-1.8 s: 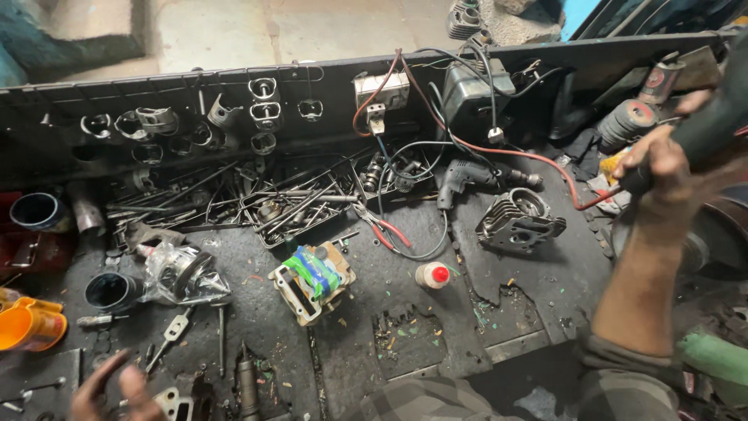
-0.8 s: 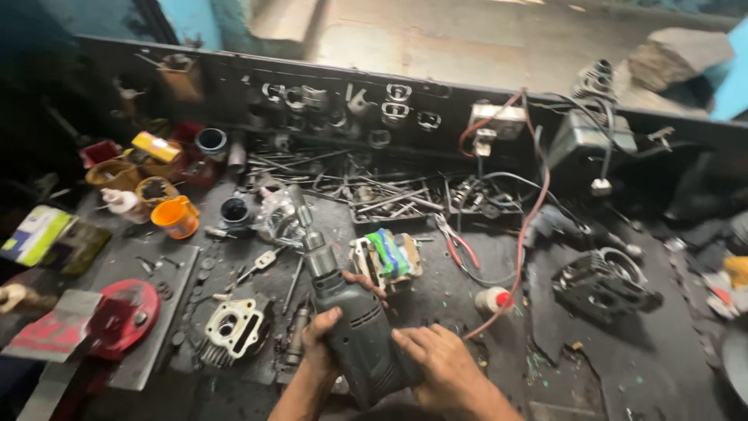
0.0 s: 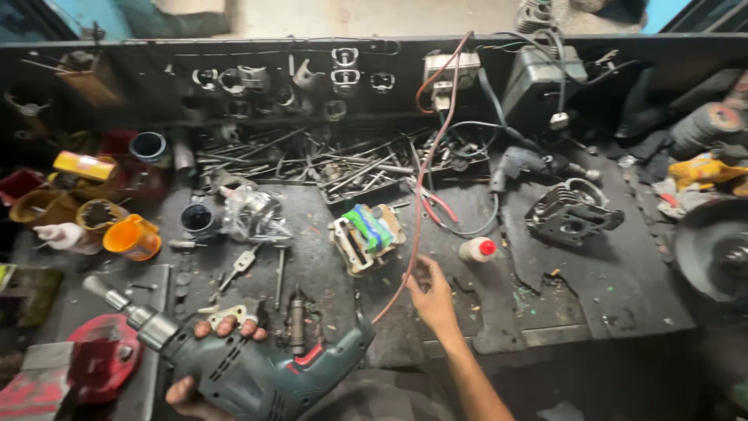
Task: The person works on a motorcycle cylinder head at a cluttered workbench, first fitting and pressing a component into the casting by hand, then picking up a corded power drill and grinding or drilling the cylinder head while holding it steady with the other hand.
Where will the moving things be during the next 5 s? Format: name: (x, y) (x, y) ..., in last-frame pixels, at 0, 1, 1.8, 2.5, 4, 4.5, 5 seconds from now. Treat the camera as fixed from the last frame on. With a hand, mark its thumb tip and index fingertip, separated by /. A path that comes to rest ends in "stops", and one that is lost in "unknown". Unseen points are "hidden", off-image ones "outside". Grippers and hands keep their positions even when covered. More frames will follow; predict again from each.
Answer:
large dark corded power drill: (240, 372) (221, 378) (255, 357) (358, 374) (339, 334) (396, 296) (437, 272)
cylinder block with green and blue tape: (367, 236) (372, 222) stops
left hand: (175, 382)/(203, 331) (159, 380)/(189, 329) (217, 338)/(236, 305) (348, 321)/(363, 326) (320, 283)/(339, 279) (301, 323)/(334, 296) (231, 360)/(240, 352)
right hand: (401, 279)/(421, 252) (378, 258)/(398, 204) (370, 324)/(368, 298) (364, 415)/(382, 349) (368, 373)/(373, 320) (411, 353)/(404, 309) (467, 323)/(439, 307)

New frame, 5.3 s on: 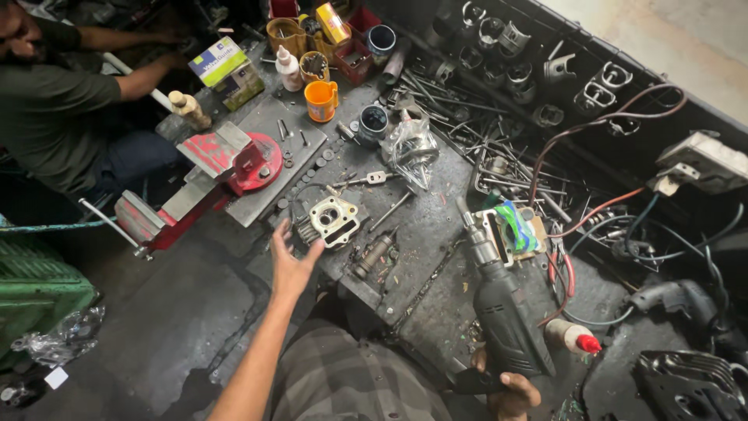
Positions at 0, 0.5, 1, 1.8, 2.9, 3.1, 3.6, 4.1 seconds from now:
large dark corded power drill: (506, 316) (495, 306) (458, 304) (440, 283) (383, 320) (387, 323) (432, 327) (427, 265)
silver finned cylinder head: (331, 222) (325, 217) (317, 208) (307, 184) (312, 190) (314, 193) (316, 200) (310, 188)
left hand: (319, 244)/(287, 221) (332, 246)/(302, 199) (324, 230)/(339, 200) (329, 188)/(335, 182) stops
right hand: (509, 380)/(487, 344) (494, 367)/(488, 325) (456, 362)/(451, 334) (463, 333)/(460, 274) (399, 367)/(402, 300) (400, 365)/(409, 306) (432, 383)/(453, 321) (457, 308)/(442, 250)

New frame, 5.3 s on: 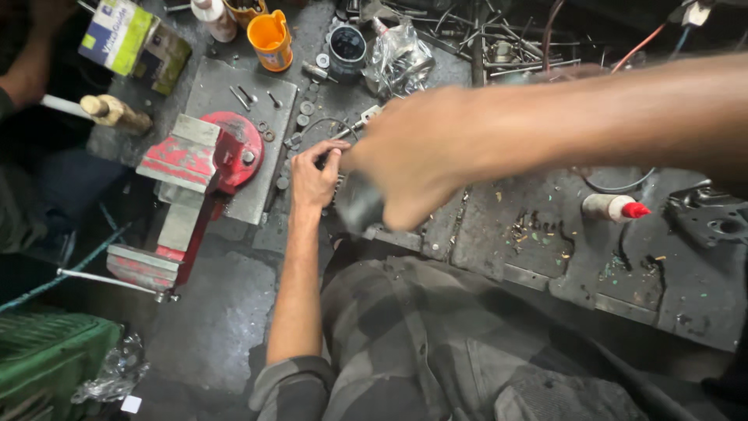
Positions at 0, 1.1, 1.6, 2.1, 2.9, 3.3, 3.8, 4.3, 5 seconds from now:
large dark corded power drill: (360, 205) (397, 172) (354, 189) (490, 203) (480, 201) (470, 168) (482, 212) (452, 249) (472, 250)
right hand: (414, 211)/(370, 172) (442, 194)/(394, 143) (411, 182)/(364, 161) (554, 253)/(503, 169) (535, 242)/(499, 177) (535, 184)/(484, 151) (531, 236)/(500, 200) (479, 294)/(470, 233) (493, 302)/(497, 241)

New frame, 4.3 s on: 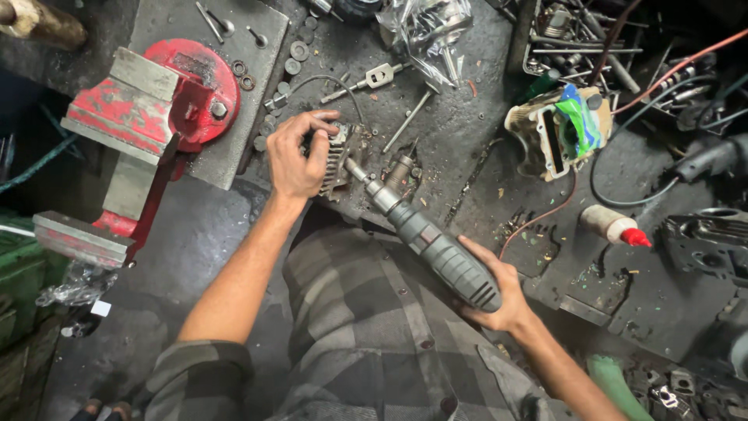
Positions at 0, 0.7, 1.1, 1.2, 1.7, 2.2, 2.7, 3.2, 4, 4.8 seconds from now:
large dark corded power drill: (442, 253) (462, 255) (451, 249) (449, 246) (437, 256) (476, 254) (487, 212) (375, 209) (527, 184) (507, 201)
silver finned cylinder head: (338, 158) (336, 161) (332, 156) (331, 157) (331, 162) (335, 166) (321, 158) (322, 158) (333, 162) (341, 161)
right hand: (459, 304)/(464, 240) (470, 310)/(489, 250) (466, 302)/(478, 238) (465, 301)/(474, 237) (452, 292)/(461, 239) (481, 309)/(503, 247) (511, 276)/(513, 200) (437, 265)/(378, 164) (567, 251)/(540, 144) (550, 265)/(531, 181)

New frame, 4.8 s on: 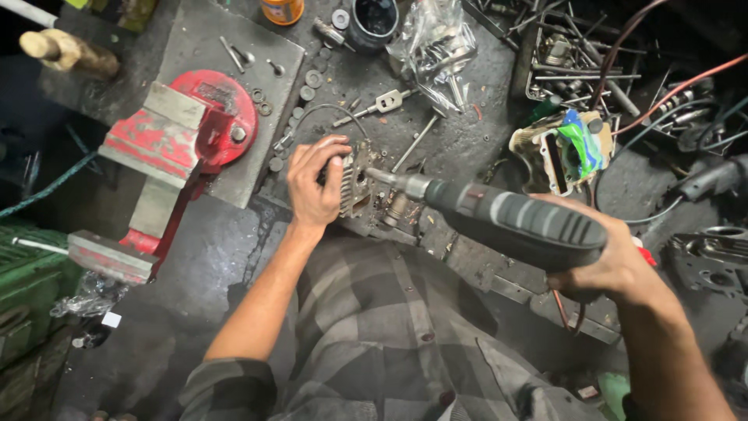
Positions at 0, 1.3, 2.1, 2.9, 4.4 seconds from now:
large dark corded power drill: (512, 222) (458, 258) (407, 275) (486, 174) (466, 262)
right hand: (555, 285)/(535, 203) (478, 311)/(478, 245) (467, 337)/(397, 244) (550, 224)/(488, 149) (480, 319)/(489, 251)

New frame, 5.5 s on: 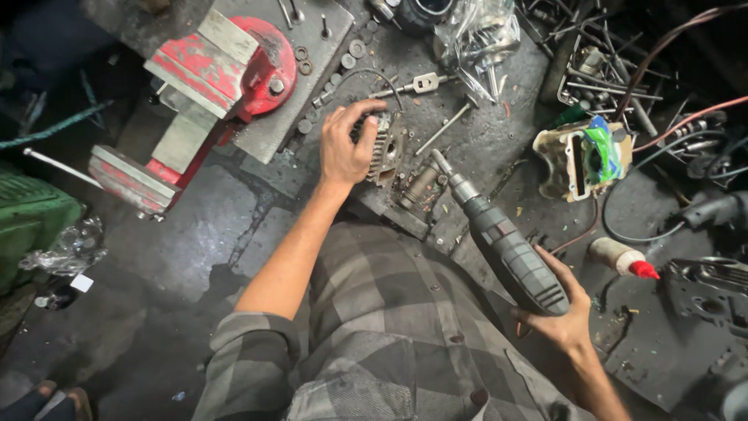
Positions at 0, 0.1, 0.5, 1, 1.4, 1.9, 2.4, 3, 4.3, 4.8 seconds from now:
large dark corded power drill: (512, 254) (516, 253) (497, 235) (531, 196) (501, 240) (545, 260) (533, 255) (494, 198) (498, 226) (449, 233)
silver finned cylinder head: (382, 146) (384, 146) (376, 141) (377, 139) (384, 146) (379, 156) (369, 154) (369, 150) (368, 147) (377, 154)
left hand: (373, 119)/(380, 106) (373, 119)/(380, 107) (374, 118)/(380, 106) (375, 119)/(383, 105) (378, 119)/(382, 105) (361, 145)/(347, 116) (340, 142)/(337, 114) (322, 101)/(356, 101) (311, 97)/(360, 101) (321, 114)/(353, 115)
right hand: (515, 312)/(538, 251) (517, 309)/(542, 248) (519, 297)/(525, 220) (587, 227)/(534, 214) (534, 282)/(493, 252) (560, 324)/(541, 269) (556, 321)/(530, 267) (535, 256)/(515, 183) (428, 303)/(410, 243) (490, 284)/(452, 187)

